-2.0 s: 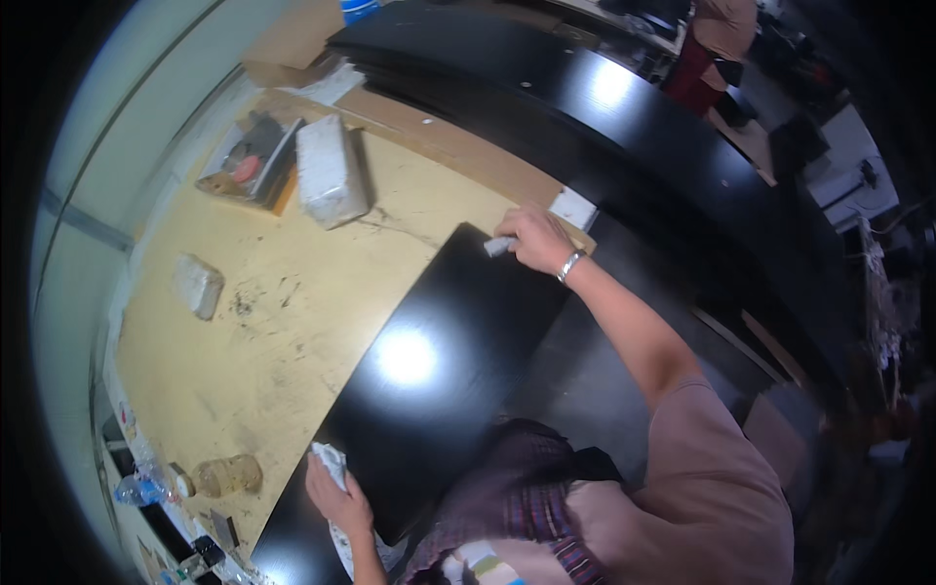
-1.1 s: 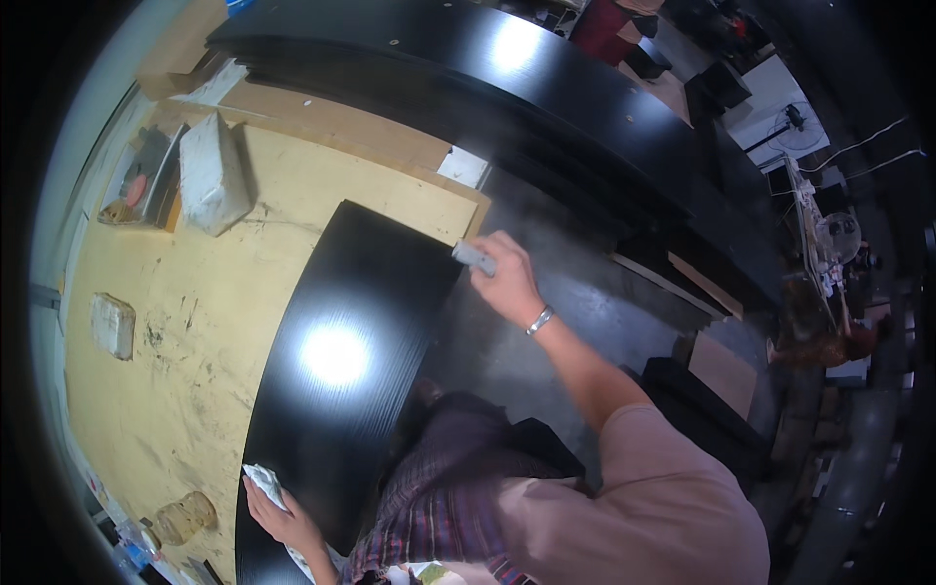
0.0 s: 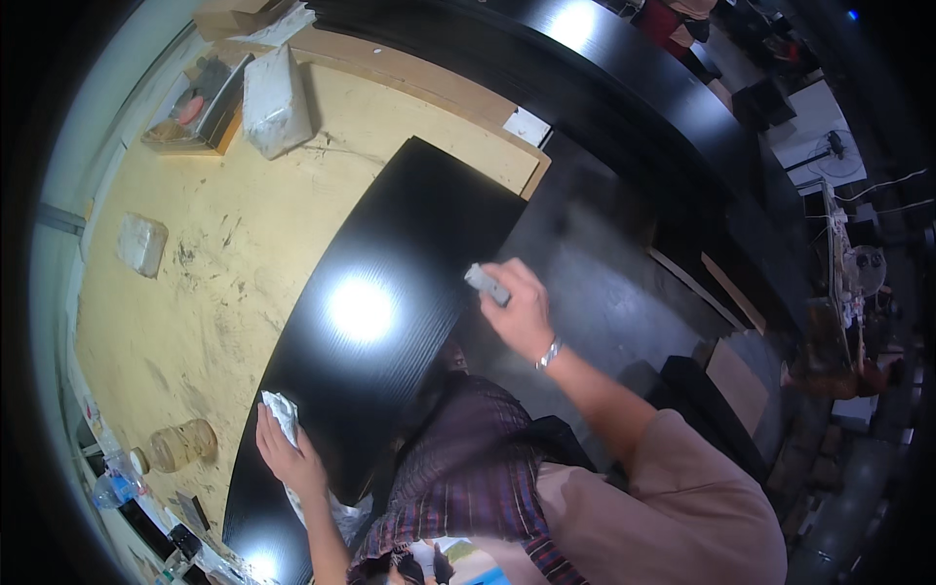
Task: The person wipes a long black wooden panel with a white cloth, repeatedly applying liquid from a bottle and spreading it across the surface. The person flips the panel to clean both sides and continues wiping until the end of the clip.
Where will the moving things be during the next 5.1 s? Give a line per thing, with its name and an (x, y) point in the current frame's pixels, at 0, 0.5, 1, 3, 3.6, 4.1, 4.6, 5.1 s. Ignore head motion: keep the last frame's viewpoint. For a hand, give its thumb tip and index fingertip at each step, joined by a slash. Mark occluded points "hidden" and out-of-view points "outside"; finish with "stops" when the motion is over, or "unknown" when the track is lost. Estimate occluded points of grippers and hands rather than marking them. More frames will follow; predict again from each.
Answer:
white cloth: (284, 418) (230, 510) outside (307, 572) (318, 518) (311, 492) (489, 182) (479, 152)
small grey sanding block: (487, 284) (394, 428) (319, 553) (231, 561) (231, 561) (231, 561) hidden hidden
left hand: (292, 430)/(268, 410) (236, 517)/(216, 503) outside/(231, 578) (252, 580)/(236, 574) (273, 583)/(263, 574) (275, 552)/(271, 543) (297, 490)/(275, 474) (291, 487)/(271, 470)
right hand: (486, 295)/(484, 272) (401, 427)/(394, 412) (331, 550)/(320, 543) (337, 580)/(327, 584) (335, 549)/(323, 538) (303, 526)/(278, 515) (487, 211)/(481, 188) (413, 166)/(404, 148)

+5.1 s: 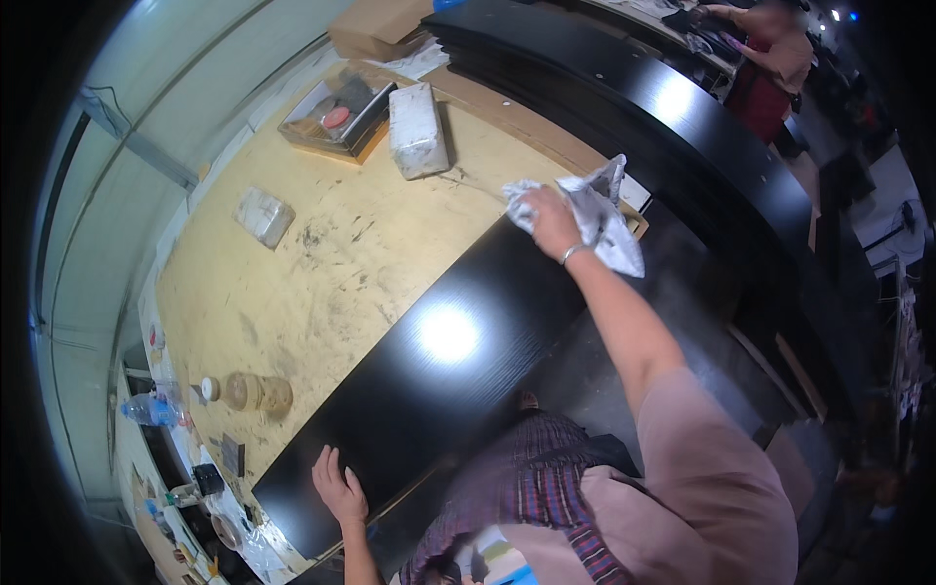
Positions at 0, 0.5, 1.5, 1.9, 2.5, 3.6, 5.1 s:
white cloth: (582, 212) (451, 351) (392, 373) (362, 400) (363, 409) (419, 472) (542, 160)
long black wooden panel: (431, 358) (431, 358) (442, 343) (420, 351) (431, 389) (419, 379) (585, 153)
left hand: (348, 470)/(334, 450) (430, 418)/(404, 380) (367, 420)/(364, 402) (329, 438)/(331, 409) (395, 429)/(382, 396) (395, 467)/(394, 449) (530, 113)/(535, 125)
right hand: (525, 217)/(519, 200) (460, 428)/(424, 399) (493, 392)/(486, 386) (465, 372)/(465, 373) (470, 353)/(463, 348) (483, 321)/(473, 303) (697, 117)/(706, 141)

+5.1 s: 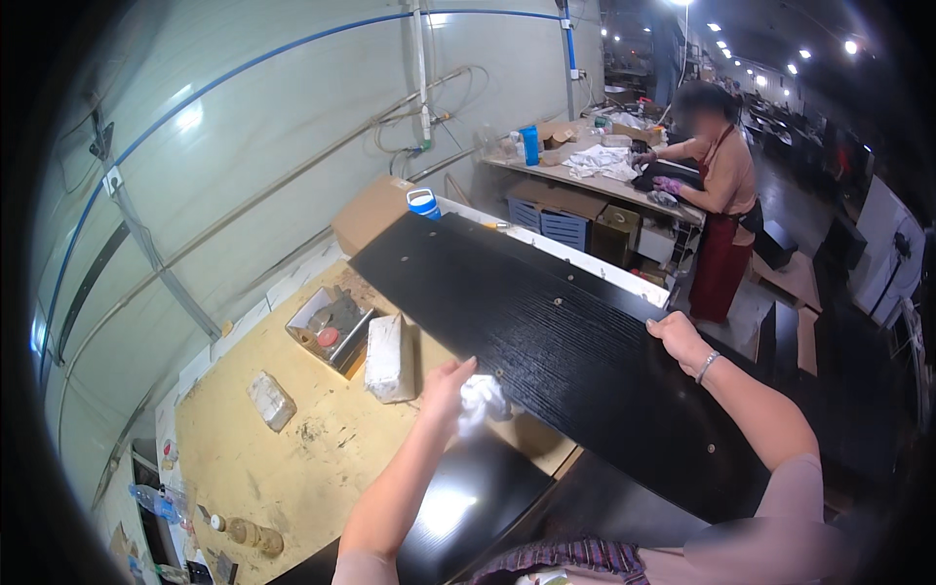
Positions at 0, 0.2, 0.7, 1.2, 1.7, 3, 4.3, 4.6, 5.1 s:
white cloth: (481, 402) (496, 361) (504, 355) (585, 287) (424, 244) (586, 428) (541, 491) stops
long black wooden panel: (563, 351) (563, 325) (568, 322) (574, 337) (555, 332) (565, 338) (593, 304) (610, 301) (632, 306)
left hand: (472, 360)/(477, 370) (488, 324)/(489, 333) (502, 316)/(501, 329) (603, 283)/(593, 271) (427, 257)/(422, 247) (593, 380)/(593, 396) (518, 482)/(516, 481) (512, 500)/(510, 491) (509, 492)/(508, 485)
right hand: (645, 322)/(656, 344) (636, 298)/(644, 301) (639, 298)/(652, 303) (636, 301)/(648, 310) (636, 301)/(645, 315) (621, 306)/(638, 317) (650, 278)/(660, 297) (746, 321)/(756, 341) (750, 330)/(758, 342)

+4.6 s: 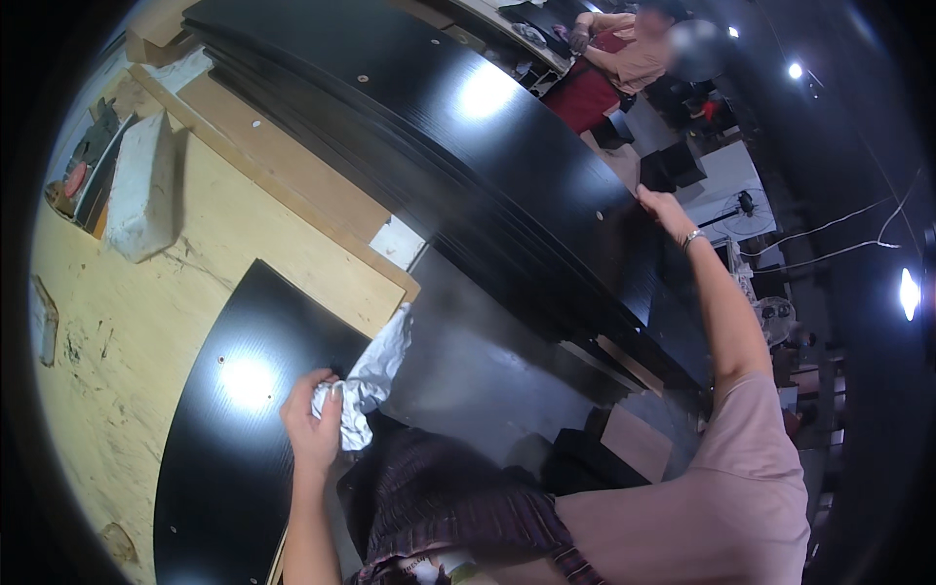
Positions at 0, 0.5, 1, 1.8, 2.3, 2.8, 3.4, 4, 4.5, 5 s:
white cloth: (363, 383) (365, 375) (510, 344) (605, 388) (583, 416) (553, 449) (511, 450) (392, 501) (389, 524) (388, 546)
long black wooden panel: (461, 110) (507, 138) (550, 167) (572, 184) (570, 190) (588, 194) stops
left hand: (332, 390)/(327, 374) (325, 377)/(321, 365) (499, 317)/(480, 295) (601, 411)/(613, 395) (576, 399)/(579, 399) (543, 438)/(536, 429) (436, 548)/(422, 537) outside unknown
right hand: (633, 186)/(633, 210) (638, 196)/(635, 212) (630, 198)/(623, 205) (623, 204)/(619, 201) (623, 206)/(622, 198) (577, 405)/(554, 388) (512, 437)/(494, 428) (413, 491)/(386, 487) (409, 523)/(389, 510) (399, 539)/(379, 527)

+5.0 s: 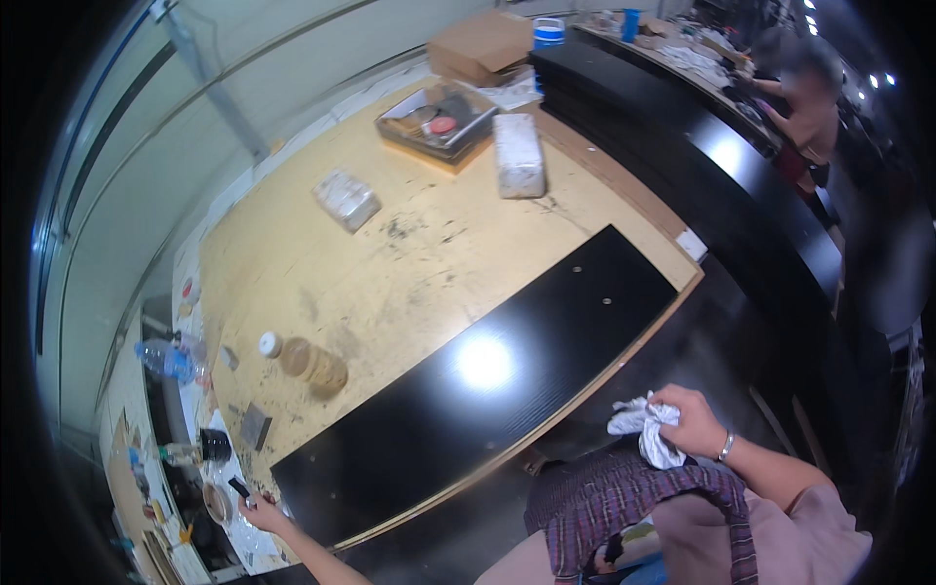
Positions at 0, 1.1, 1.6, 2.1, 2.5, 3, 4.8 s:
white cloth: (648, 429) (803, 195) (803, 196) (803, 197) (800, 199) (866, 325) (744, 367)
small grey sanding block: (240, 488) (829, 307) (832, 310) (838, 314) (834, 313) (786, 307) (568, 507)
left hand: (255, 492)/(242, 492) (802, 336)/(808, 309) (804, 338)/(813, 315) (810, 341)/(816, 320) (811, 340)/(809, 320) (742, 337)/(730, 321) (530, 510)/(528, 503)
right hand: (660, 422)/(651, 406) (796, 212)/(791, 203) (796, 210)/(790, 202) (796, 212)/(791, 204) (796, 213)/(790, 201) (869, 321)/(861, 315) (743, 374)/(737, 370)

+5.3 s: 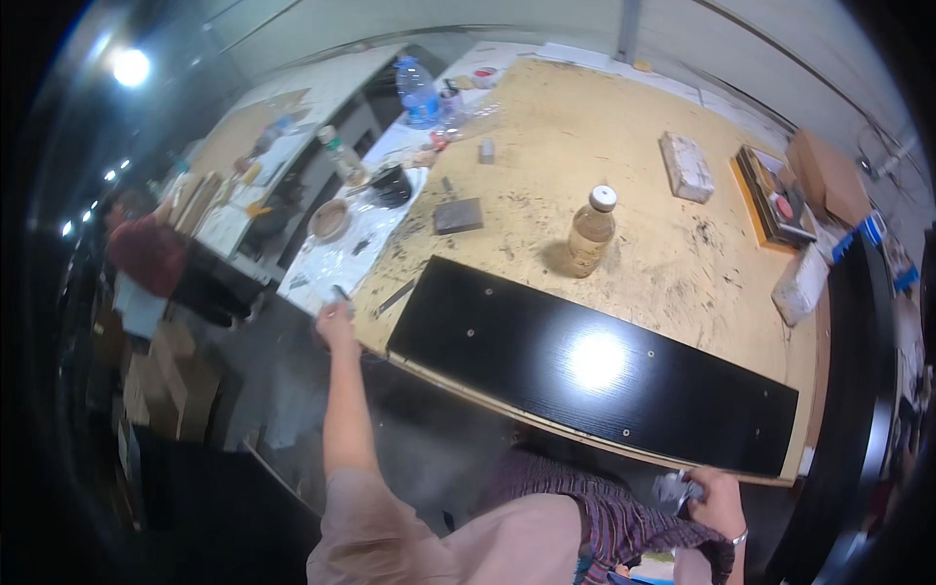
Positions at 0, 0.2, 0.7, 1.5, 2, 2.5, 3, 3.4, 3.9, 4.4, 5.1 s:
white cloth: (676, 490) (663, 466) (582, 351) (578, 365) (587, 395) (633, 371) (553, 321) (588, 367) (612, 377) (492, 386) (542, 368)
small grey sanding block: (341, 297) (336, 269) (348, 263) stops
white-capped bottle of amber liquid: (591, 234) (591, 234) (591, 234) (591, 234) (591, 234) (591, 234) (591, 234) (591, 234) (591, 234) (591, 227) (602, 296)
left hand: (344, 300)/(341, 303) (331, 272)/(320, 275) (562, 340)/(560, 348) (542, 367)/(528, 328) (559, 381)/(560, 362) (617, 368)/(627, 354) (545, 334)/(541, 310) (575, 351)/(584, 338) (620, 403)/(617, 363) (473, 389)/(480, 365) (536, 353)/(534, 308)
right hand: (692, 501)/(688, 482) (687, 474)/(680, 452) (608, 343)/(606, 306) (596, 389)/(585, 399) (603, 365)/(594, 353) (655, 397)/(658, 384) (675, 422)/(686, 397) (618, 381)/(620, 388) (652, 354)/(648, 363) (569, 247)/(590, 209) (597, 311)/(589, 290)

